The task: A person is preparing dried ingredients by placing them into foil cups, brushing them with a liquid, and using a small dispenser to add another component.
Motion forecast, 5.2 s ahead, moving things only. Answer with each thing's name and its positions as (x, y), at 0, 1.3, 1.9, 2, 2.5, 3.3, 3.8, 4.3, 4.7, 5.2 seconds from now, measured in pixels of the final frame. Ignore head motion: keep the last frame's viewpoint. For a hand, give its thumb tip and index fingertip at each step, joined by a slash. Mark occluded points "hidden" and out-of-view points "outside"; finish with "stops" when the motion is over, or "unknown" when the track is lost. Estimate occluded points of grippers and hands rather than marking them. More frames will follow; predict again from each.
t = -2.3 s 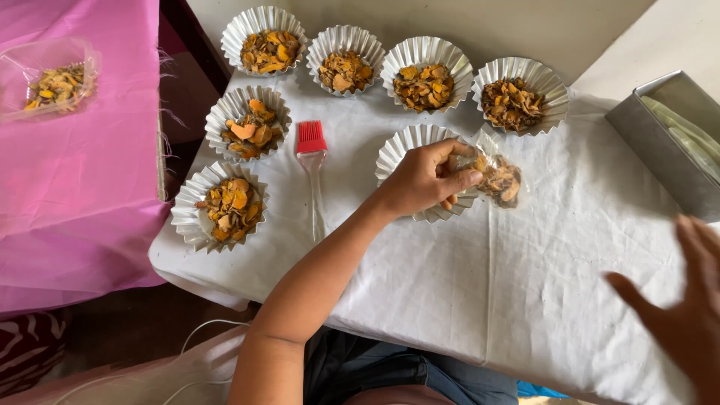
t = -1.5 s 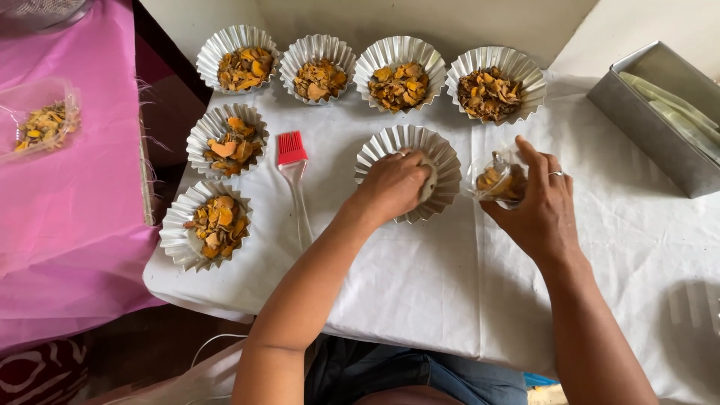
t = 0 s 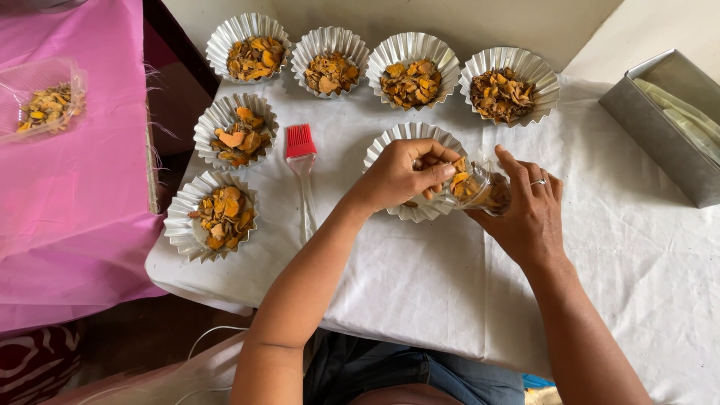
clear plastic bag of dried slices: (477, 188) (492, 177) (495, 179) (494, 179) (478, 183) (497, 172) (490, 176) (502, 172) stops
left hand: (454, 173)/(456, 165) (452, 161)/(460, 141) (408, 183)/(416, 179) (415, 186)/(421, 178) (455, 158)/(459, 146) (436, 195)/(435, 182) (451, 147)/(456, 143) (444, 151)/(453, 139) (432, 183)/(431, 175) (424, 190)/(436, 186)
right hand: (466, 209)/(498, 148) (468, 197)/(515, 145) (473, 199)/(518, 141) (473, 200)/(518, 142) (462, 201)/(500, 145) (469, 193)/(526, 141) (471, 199)/(517, 141) (472, 193)/(529, 138) (479, 187)/(540, 137) (477, 189)/(535, 137)

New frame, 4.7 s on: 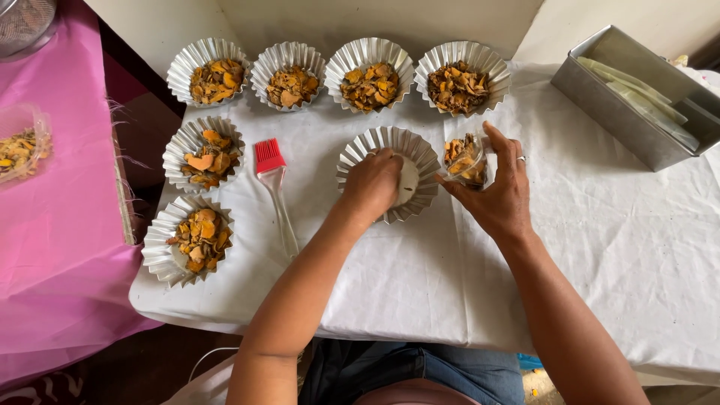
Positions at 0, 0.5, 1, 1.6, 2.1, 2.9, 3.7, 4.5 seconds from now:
clear plastic bag of dried slices: (465, 161) (461, 161) (458, 165) (447, 169) (459, 161) (456, 166) (458, 168) (463, 173)
left hand: (399, 180)/(398, 173) (393, 188)/(404, 183) (399, 190)/(413, 186) (429, 153)/(435, 135) (416, 187)/(414, 186) (442, 178)/(436, 159) (448, 183)/(450, 159) (459, 192)/(462, 160)
right hand: (439, 179)/(488, 124) (439, 181)/(484, 125) (439, 185)/(477, 127) (434, 188)/(464, 131) (440, 184)/(480, 126) (438, 186)/(473, 131) stops

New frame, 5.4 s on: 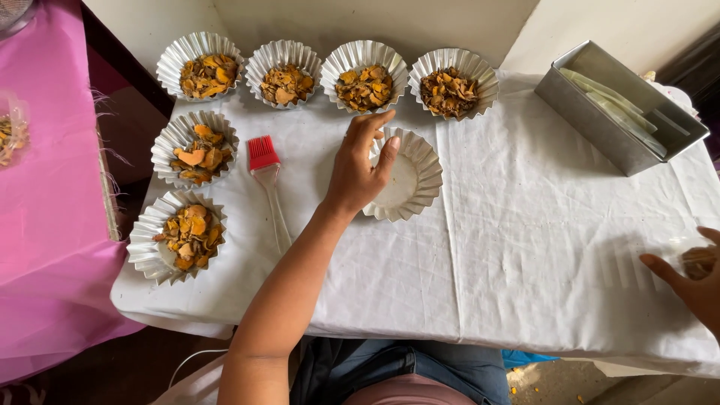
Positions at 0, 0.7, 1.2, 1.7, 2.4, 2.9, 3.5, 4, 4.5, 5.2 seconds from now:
clear plastic bag of dried slices: (698, 260) (659, 279) stops
wide fluted metal cup: (394, 174) (393, 174) (358, 169) (352, 170) (351, 167) (382, 190) (515, 207) (509, 206) (509, 206) (484, 182)
small fluted metal cup of dried slices: (195, 150) (195, 150) (195, 150) (195, 150) (195, 150) (195, 150) (195, 150) (195, 150) (189, 151) (354, 158)
empty clear plastic bag: hidden hidden hidden hidden (621, 81) (638, 69) hidden hidden hidden hidden
left hand: (394, 142)/(391, 114) (348, 152)/(344, 149) (314, 161)/(313, 143) (305, 157)/(308, 144) (305, 162)/(305, 147) (336, 171)/(338, 160) (471, 193)/(469, 168) (247, 204)/(253, 194) (209, 184)/(214, 178) (353, 192)/(356, 194)
right hand: (650, 260)/(701, 229) (615, 248)/(671, 200) (506, 206)/(521, 167) (642, 116)/(658, 103) (668, 73)/(672, 85) (672, 91)/(676, 97) (636, 111)/(649, 108) (494, 252)/(492, 225) (476, 259)/(477, 234) (456, 219)/(451, 211)

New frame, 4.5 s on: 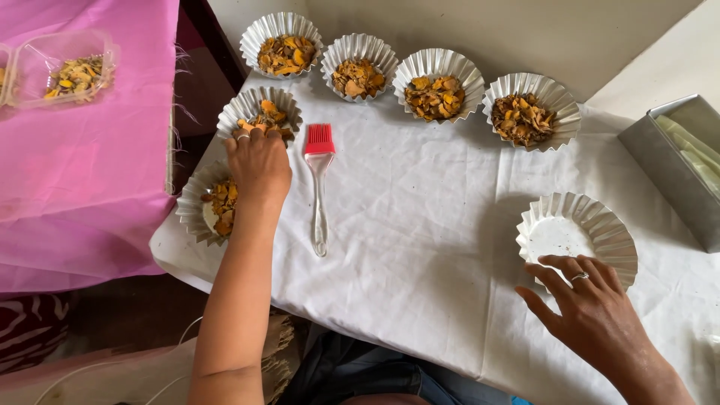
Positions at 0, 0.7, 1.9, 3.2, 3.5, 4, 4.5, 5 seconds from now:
wide fluted metal cup: (576, 244) (552, 216) (527, 196) stops
small fluted metal cup of dried slices: (259, 119) (419, 161) (426, 159) stops
fluted metal cup of dried slices: (214, 204) (214, 204) (214, 204) (255, 124) (257, 112) stops
red silicone brush with clear handle: (318, 182) (318, 182) (331, 182) (260, 161) (261, 147) (393, 100) (394, 140) (381, 116)
dried orange slice: hidden hidden hidden (493, 162) (502, 152) (522, 166) (490, 145) (530, 169)
left hand: (270, 155)/(275, 150) (409, 194)/(412, 197) (328, 202)/(336, 183) (267, 158)/(274, 156) (281, 151)/(273, 128) (416, 105)/(423, 100) (432, 135)/(419, 126) (405, 113)/(401, 105)
right hand: (523, 293)/(531, 267) (510, 247)/(507, 237) (407, 168)/(405, 163) (505, 161)/(495, 149) (507, 155)/(501, 141) (539, 175)/(545, 148) (498, 154)/(516, 123) (532, 172)/(538, 158)

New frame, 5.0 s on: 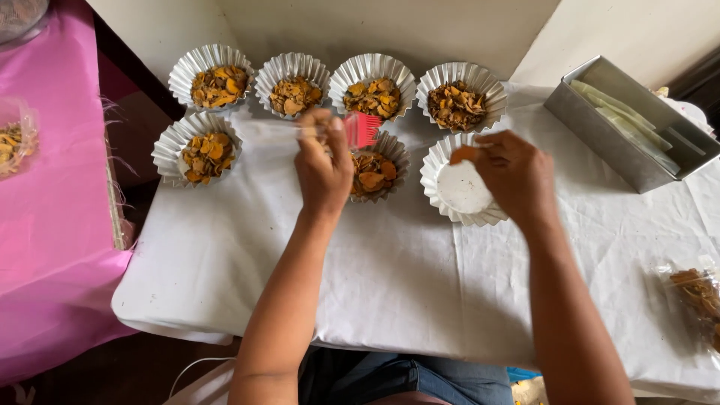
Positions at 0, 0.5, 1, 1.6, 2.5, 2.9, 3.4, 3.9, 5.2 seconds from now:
small fluted metal cup of dried slices: (369, 168) (369, 168) (369, 168) (369, 168) (369, 168) (369, 168) (369, 168) (381, 131) (370, 166)
red silicone brush with clear handle: (315, 132) (290, 126) (308, 131) (276, 131) (286, 137) (301, 134) (271, 138) stops
dried orange slice: (462, 154) (484, 200) stops
dried orange slice: hidden hidden (394, 134) (457, 187) (448, 195) stops
small dark dried sliver: hidden hidden hidden hidden (396, 145) (435, 130) hidden hidden hidden
left hand: (337, 125)/(332, 117) (313, 117)/(300, 104) (312, 119)/(310, 108) (291, 119)/(278, 105) (287, 125)/(279, 112) (319, 123)/(307, 106) (272, 128)/(258, 118) stops
right hand: (470, 155)/(471, 141) (376, 183)/(372, 173) (405, 135)/(401, 136) (462, 155)/(471, 150) (398, 147)/(397, 143) (442, 130)/(437, 131) (412, 140)/(418, 141) (426, 121)/(432, 129) (393, 121)/(393, 117)

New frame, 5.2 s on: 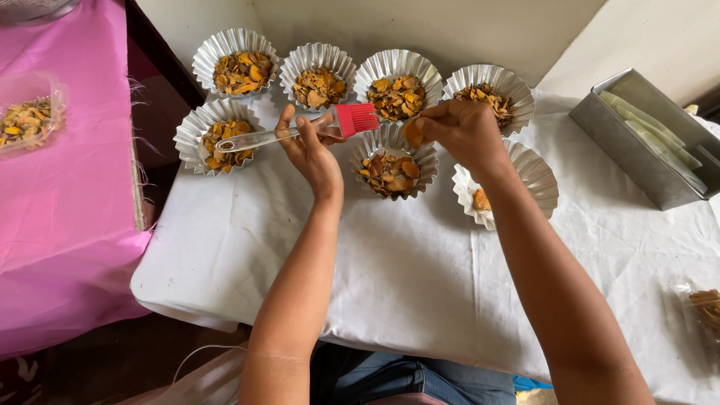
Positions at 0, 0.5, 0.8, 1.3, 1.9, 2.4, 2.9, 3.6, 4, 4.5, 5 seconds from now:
red silicone brush with clear handle: (299, 132) (367, 140) (330, 134) (324, 135) (321, 121) (311, 126) (307, 128) (317, 126) (308, 127) (303, 126) (322, 128)
dried orange slice: (414, 134) (428, 134) (510, 173) hidden hidden hidden hidden hidden hidden hidden hidden
dried orange slice: hidden hidden hidden hidden (406, 129) (453, 152) (495, 172) (495, 172) (495, 172) (495, 172) hidden
dried orange slice: hidden hidden hidden hidden hidden hidden hidden (411, 126) (487, 197) (491, 190) hidden
left hand: (299, 120)/(291, 110) (377, 134)/(373, 118) (351, 128)/(344, 110) (342, 128)/(332, 110) (335, 112)/(333, 104) (321, 119)/(314, 101) (316, 117)/(313, 102) (330, 116)/(326, 102) (319, 120)/(315, 105) (311, 115)/(309, 101) (337, 123)/(332, 106)
right hand: (421, 123)/(421, 119) (437, 131)/(440, 132) (512, 168)/(515, 174) (406, 171)/(416, 167) (408, 136)/(406, 126) (437, 167)/(444, 149) (396, 182)/(409, 171) (411, 124)/(402, 129) (481, 177)/(515, 193) (388, 173)/(388, 166) (414, 128)/(417, 125)

